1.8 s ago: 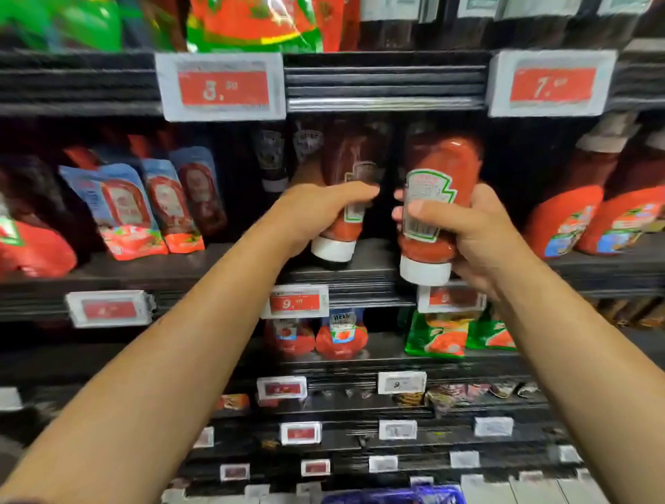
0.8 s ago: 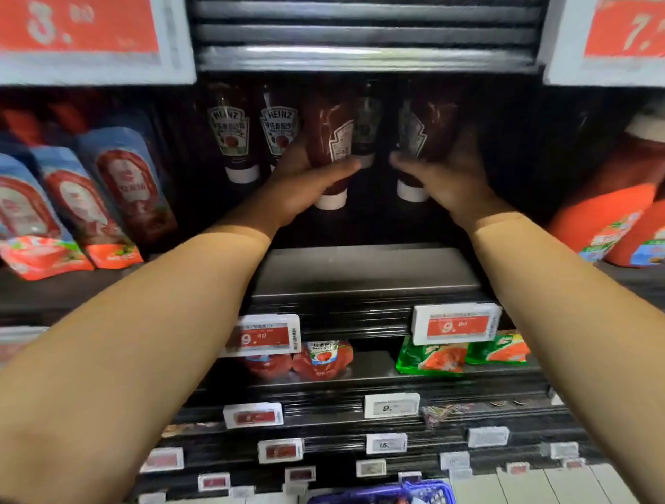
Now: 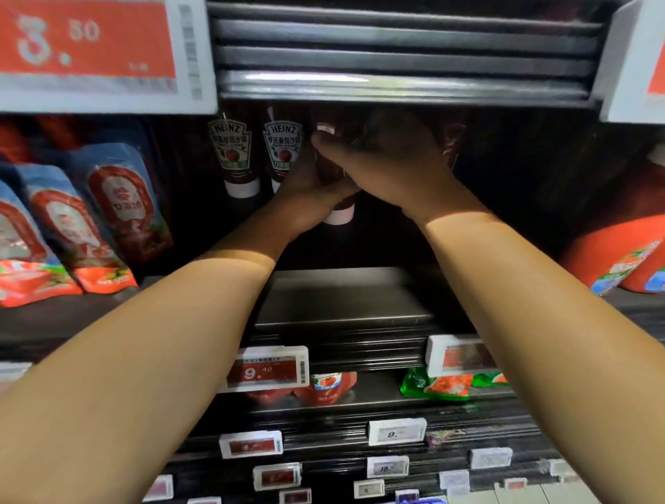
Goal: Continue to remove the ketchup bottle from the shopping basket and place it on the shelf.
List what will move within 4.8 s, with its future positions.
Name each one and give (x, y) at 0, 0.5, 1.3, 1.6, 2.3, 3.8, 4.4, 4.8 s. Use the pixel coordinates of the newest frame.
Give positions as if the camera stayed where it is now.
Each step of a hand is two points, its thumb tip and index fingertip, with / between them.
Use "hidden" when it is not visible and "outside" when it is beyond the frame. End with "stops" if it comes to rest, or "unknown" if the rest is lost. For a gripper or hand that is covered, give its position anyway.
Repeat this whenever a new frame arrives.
Heinz ketchup bottle with white cap: (335, 166) (342, 159) (347, 151) stops
Heinz ketchup bottle with white cap: (449, 146) (449, 146) (449, 146) (449, 146) (441, 155) (407, 154) (406, 154) (393, 150)
left hand: (357, 182)/(341, 143) (352, 202)/(343, 152) (342, 177)/(325, 160) (334, 174)/(321, 158) (444, 209)/(429, 164) (339, 165)/(320, 90) (241, 130)/(168, 94) (289, 164)/(212, 132)
right hand: (314, 135)/(340, 133) (339, 136)/(353, 130) (346, 162)/(374, 131) (339, 169)/(366, 135) (461, 174)/(452, 149) (387, 180)/(415, 150) (391, 174)/(425, 143) (377, 171)/(401, 147)

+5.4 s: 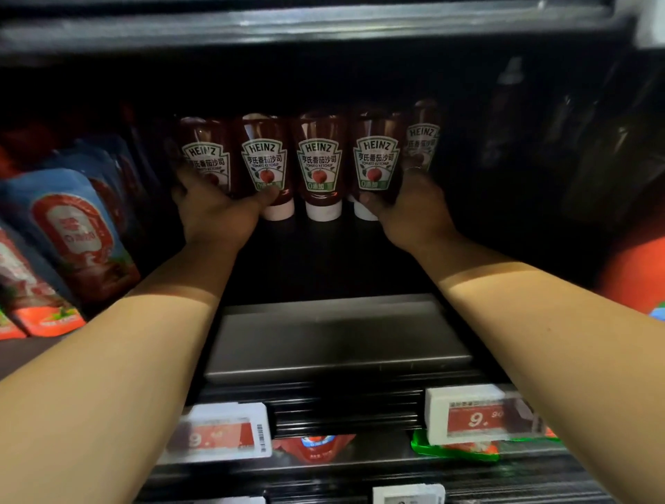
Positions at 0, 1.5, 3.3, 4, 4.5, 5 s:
Heinz ketchup bottle with white cap: hidden hidden outside outside outside (333, 396)
left hand: (275, 185)/(195, 161) (229, 345)/(231, 325) outside outside outside outside/(403, 427)
right hand: (362, 193)/(387, 161) (553, 404)/(549, 385) outside outside outside outside/(551, 451)

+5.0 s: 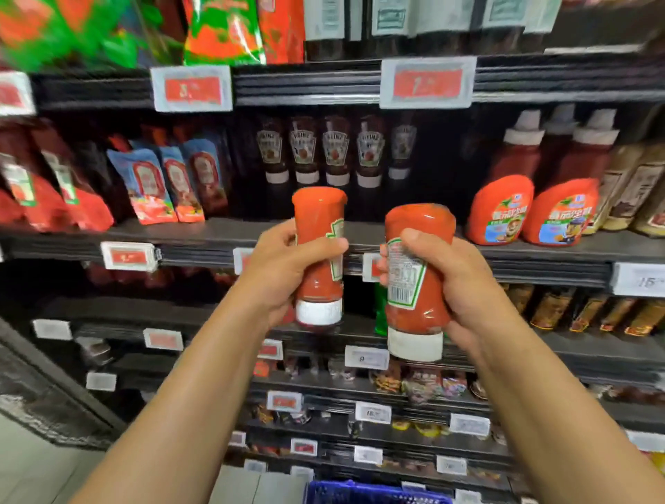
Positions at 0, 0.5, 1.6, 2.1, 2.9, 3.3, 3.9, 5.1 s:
Heinz ketchup bottle with white cap: (319, 255) (329, 179) (311, 166) (306, 163) (309, 177) (309, 177) (309, 177) (290, 166)
Heinz ketchup bottle with white cap: (418, 279) (400, 192) (408, 157) (407, 154) (411, 155) (411, 151) (408, 150) (406, 152)
left hand: (345, 252)/(335, 238) (323, 153)/(334, 160) (318, 154)/(305, 134) (324, 164)/(299, 129) (424, 128)/(416, 115) (398, 130)/(405, 96) (372, 130)/(387, 107) (280, 149)/(281, 129)
right hand: (401, 239)/(384, 246) (408, 144)/(390, 168) (393, 140)/(411, 132) (387, 170)/(410, 149) (386, 175)/(412, 154) (397, 168)/(422, 149) (394, 169)/(419, 148) (270, 183)/(287, 153)

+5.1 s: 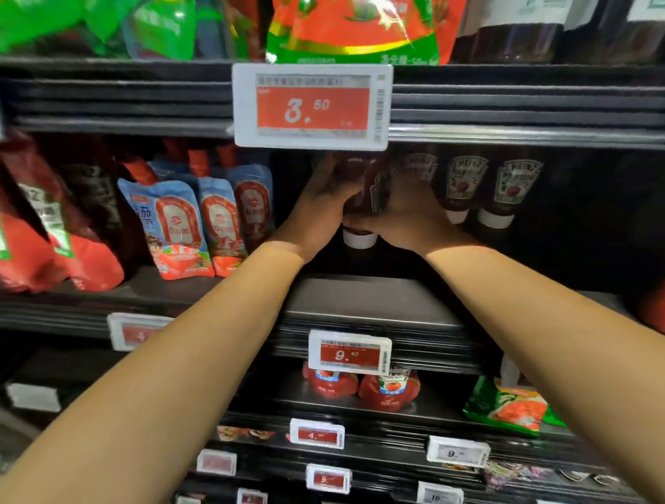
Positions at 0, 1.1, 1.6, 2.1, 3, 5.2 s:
Heinz ketchup bottle with white cap: (363, 197) (332, 188) (316, 184) (320, 180) (324, 187) (324, 187)
left hand: (366, 181)/(360, 150) (341, 192)/(316, 162) (337, 198)/(298, 175) (339, 197)/(306, 176) (352, 301)/(354, 290) outside
right hand: (341, 223)/(359, 181) (328, 231)/(337, 199) (350, 230)/(357, 208) (353, 221)/(359, 211) (512, 319)/(508, 300) outside

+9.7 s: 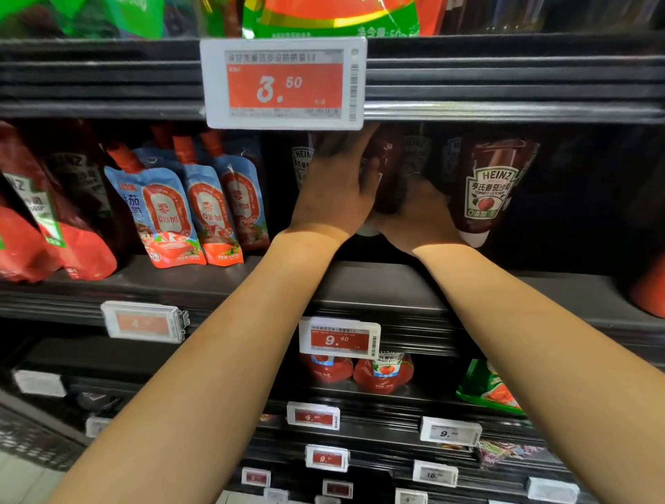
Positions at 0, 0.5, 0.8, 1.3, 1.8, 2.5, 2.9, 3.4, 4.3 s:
Heinz ketchup bottle with white cap: (306, 166) (312, 169) (314, 171) (317, 172) (317, 172) (317, 172) hidden hidden (318, 171)
Heinz ketchup bottle with white cap: (490, 189) (490, 189) (490, 189) (490, 189) (487, 190) (438, 183) (435, 182) (430, 176) (423, 175)
left hand: (371, 164)/(374, 120) (331, 196)/(282, 163) (327, 192)/(296, 173) (337, 204)/(307, 181) (507, 187)/(470, 131) (437, 194)/(415, 163) (379, 157)/(363, 126) (374, 188)/(347, 114) (344, 194)/(295, 148)
right hand: (358, 214)/(375, 181) (368, 199)/(400, 164) (363, 205)/(395, 167) (395, 221)/(406, 183) (462, 227)/(498, 187) (427, 210)/(439, 185) (439, 208)/(470, 157) (407, 200)/(445, 118) (405, 205)/(431, 174)

